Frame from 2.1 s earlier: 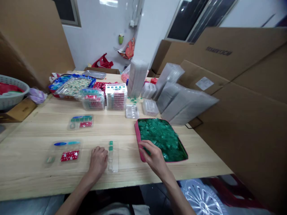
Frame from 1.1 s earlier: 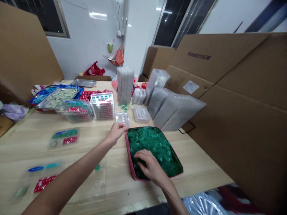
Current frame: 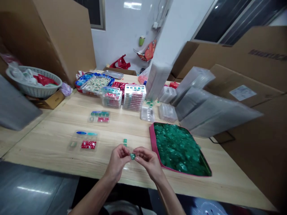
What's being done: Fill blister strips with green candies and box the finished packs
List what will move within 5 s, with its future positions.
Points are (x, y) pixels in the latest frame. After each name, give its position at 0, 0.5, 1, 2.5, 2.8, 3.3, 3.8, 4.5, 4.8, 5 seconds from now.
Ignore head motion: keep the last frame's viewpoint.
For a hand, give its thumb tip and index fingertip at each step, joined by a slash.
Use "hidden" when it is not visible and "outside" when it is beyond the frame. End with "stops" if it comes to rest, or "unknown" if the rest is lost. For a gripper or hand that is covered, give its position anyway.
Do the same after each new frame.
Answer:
green candy: (133, 156) (129, 153) (124, 151) (125, 151) (125, 151) (125, 151) (125, 151) hidden hidden hidden
left hand: (134, 157)/(129, 154) (117, 153)/(118, 153) (123, 162)/(124, 163) (127, 162)/(120, 160) (126, 157)/(122, 157) (124, 157)/(126, 159) (124, 154)/(124, 160) (133, 157)/(135, 158) (127, 158)/(130, 157) (127, 158)/(131, 158)
right hand: (135, 158)/(134, 153) (131, 154)/(129, 153) (127, 154)/(124, 155) (127, 161)/(130, 159) (127, 156)/(129, 155) (129, 157)/(125, 158) (162, 148)/(158, 146) (138, 159)/(138, 154) (132, 158)/(132, 155) (132, 157)/(132, 155)

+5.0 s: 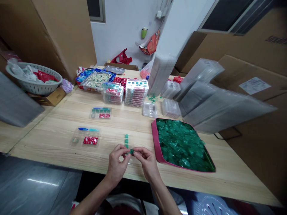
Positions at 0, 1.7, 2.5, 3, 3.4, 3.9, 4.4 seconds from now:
clear blister tray for green candies: (125, 146) (125, 148) (102, 141) (87, 137) (88, 138) (90, 134) (102, 112)
clear pack with blue pen and red pieces: (86, 137) (86, 137) (86, 137) (86, 137) (87, 140) (89, 135) (101, 113)
right hand: (133, 153)/(134, 150) (133, 146)/(127, 140) unknown

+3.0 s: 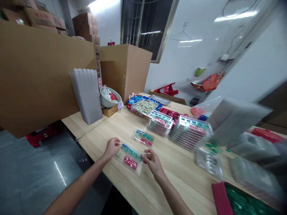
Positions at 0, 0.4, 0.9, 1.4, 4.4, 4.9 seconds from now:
clear blister tray for green candies: (130, 156) (128, 157) (132, 153) (146, 136) (161, 129) (158, 132)
clear pack with blue pen and red pieces: (130, 159) (128, 159) (131, 155) (146, 137) (160, 131) (157, 134)
shorter stack of filled packs: (160, 123) (160, 123) (160, 123) (160, 123) (159, 128) (153, 129)
left hand: (121, 146)/(122, 143) (118, 147)/(120, 146) (121, 145)/(123, 143) (136, 132)/(138, 130) unknown
right hand: (142, 154)/(145, 153) (140, 154)/(142, 154) (143, 159)/(142, 152) (156, 140)/(156, 138) (177, 135)/(168, 131) (166, 126)/(159, 127)

